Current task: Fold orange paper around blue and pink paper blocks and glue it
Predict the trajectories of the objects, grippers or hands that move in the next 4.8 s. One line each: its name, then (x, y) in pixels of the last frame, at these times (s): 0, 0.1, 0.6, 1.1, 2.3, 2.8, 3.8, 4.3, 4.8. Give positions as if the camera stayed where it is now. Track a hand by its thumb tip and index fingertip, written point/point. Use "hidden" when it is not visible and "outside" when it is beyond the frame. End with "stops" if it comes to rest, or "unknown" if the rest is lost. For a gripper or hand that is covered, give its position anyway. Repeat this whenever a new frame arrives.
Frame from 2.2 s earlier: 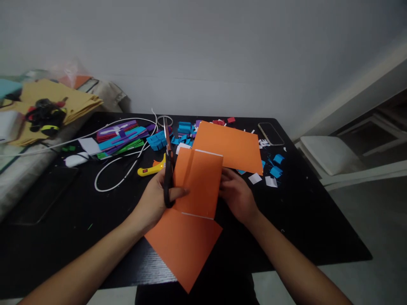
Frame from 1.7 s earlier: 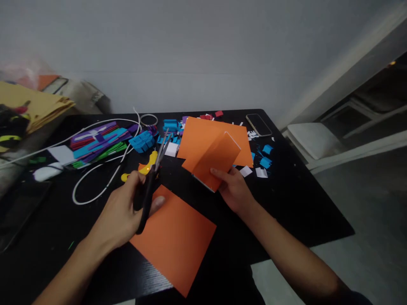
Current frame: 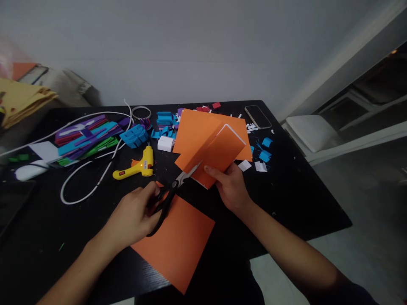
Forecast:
right hand: (205, 166)/(209, 157) (205, 166)/(209, 156) (204, 166)/(210, 157) (205, 167)/(211, 157) (202, 171)/(208, 160) (201, 170)/(207, 160) (198, 174)/(204, 165) stops

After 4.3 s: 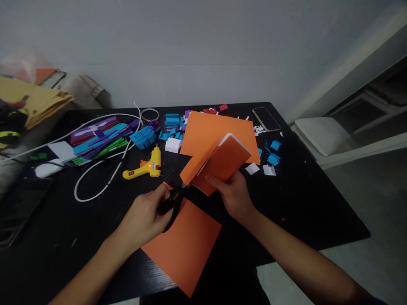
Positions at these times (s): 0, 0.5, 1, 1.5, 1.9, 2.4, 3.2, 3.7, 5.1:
black-handled scissors: (180, 191) (179, 193) (171, 175) (185, 191) (182, 197) (193, 181) stops
orange-covered booklet of blue and pink paper blocks: (221, 164) (220, 164) (213, 169) (211, 180) (203, 190) (193, 203) (186, 208) (187, 210) (188, 207)
narrow orange paper strip: (200, 163) (199, 164) (193, 169) stops
left hand: (170, 204)/(166, 206) (171, 203)/(167, 206) (168, 194)/(156, 202) (173, 202)/(169, 199) (175, 203)/(170, 201) (182, 200)/(179, 207) (187, 204)/(184, 204) (187, 205)/(183, 205) (181, 202)/(180, 204)
right hand: (206, 176)/(211, 167) (204, 178)/(210, 169) (210, 182)/(207, 171) (214, 186)/(202, 176) (205, 198)/(196, 186) (194, 205)/(186, 192) (189, 205)/(192, 194) (188, 215)/(193, 196) (195, 208)/(194, 192)

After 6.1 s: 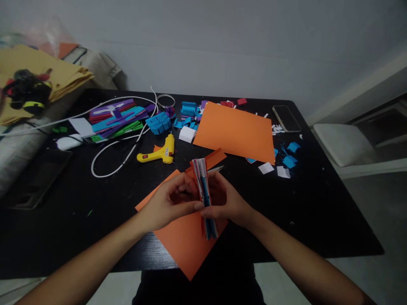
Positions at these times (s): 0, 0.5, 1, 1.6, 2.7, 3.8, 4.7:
orange-covered booklet of blue and pink paper blocks: (204, 198) (207, 198) (209, 190) (203, 199) (209, 171) (207, 172) (207, 177)
left hand: (203, 207)/(195, 196) (203, 202)/(194, 196) (199, 195)/(193, 188) (189, 181)/(181, 158) (195, 186)/(189, 172) (193, 182)/(190, 182) (194, 185)/(195, 167)
right hand: (201, 217)/(205, 185) (203, 214)/(205, 184) (214, 193)/(203, 181) (211, 200)/(196, 188) (212, 173)/(211, 170) (212, 174)/(212, 171) (225, 163)/(229, 156)

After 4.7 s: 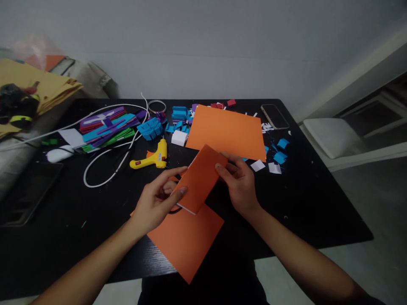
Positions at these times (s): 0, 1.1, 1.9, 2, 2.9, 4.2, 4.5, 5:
orange-covered booklet of blue and pink paper blocks: (199, 179) (194, 191) (193, 192) (193, 191) (214, 215) (218, 211) stops
left hand: (187, 188)/(187, 170) (180, 189)/(193, 177) (183, 183)/(182, 177) (182, 181)/(182, 181) (203, 205)/(209, 198) (205, 236)/(219, 227) (211, 238)/(220, 229) (207, 236)/(214, 233)
right hand: (216, 164)/(220, 157) (209, 172)/(209, 169) (212, 169)/(213, 171) (212, 168)/(213, 170) (239, 212)/(223, 207) (246, 230)/(235, 226) (235, 229)/(226, 227) (236, 227)/(228, 217)

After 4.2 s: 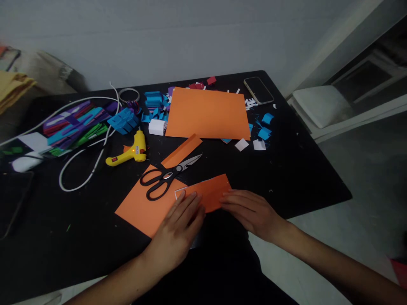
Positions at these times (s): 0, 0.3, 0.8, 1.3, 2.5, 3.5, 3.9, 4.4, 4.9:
orange-covered booklet of blue and pink paper blocks: (203, 196) (203, 195) (202, 195) (202, 196) (207, 194) (206, 203) (205, 204) (204, 206) (197, 217)
left hand: (193, 220)/(206, 210) (197, 221)/(206, 212) (193, 220)/(200, 216) (184, 223)/(194, 217) (207, 198)/(199, 181) (206, 193)/(202, 185) (207, 203)/(204, 188) (209, 201)/(198, 197) (202, 214)/(189, 201)
right hand: (230, 209)/(220, 206) (220, 210)/(212, 209) (222, 208)/(213, 200) (234, 203)/(220, 199) (237, 180)/(232, 172) (225, 184)/(225, 172) (224, 186)/(220, 182) (229, 176)/(227, 180) (235, 141)/(237, 149)

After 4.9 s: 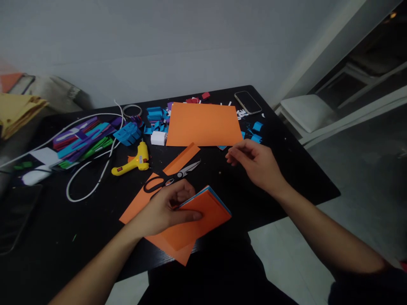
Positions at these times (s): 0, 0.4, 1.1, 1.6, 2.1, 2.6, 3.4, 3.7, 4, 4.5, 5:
orange-covered booklet of blue and pink paper blocks: (198, 217) (186, 202) (160, 188) (174, 187) (178, 182) (181, 182) (203, 205) (203, 205) (199, 196) (186, 166) (188, 166)
left hand: (202, 214)/(190, 203) (190, 197)/(180, 187) (162, 172)/(163, 170) (172, 180)/(172, 167) (178, 188)/(163, 165) (170, 187)/(167, 175) (190, 207)/(186, 192) (189, 203)/(184, 194) (187, 195)/(181, 188) (175, 175)/(164, 173) (175, 176)/(172, 172)
right hand: (228, 147)/(230, 154) (258, 127)/(257, 139) (255, 193)/(264, 200) (206, 159)/(195, 146) (199, 181)/(186, 172) (194, 183)/(191, 173) (186, 173)/(188, 175) (186, 174)/(185, 173) (191, 180)/(188, 180) (208, 184)/(208, 166) (209, 179)/(209, 167)

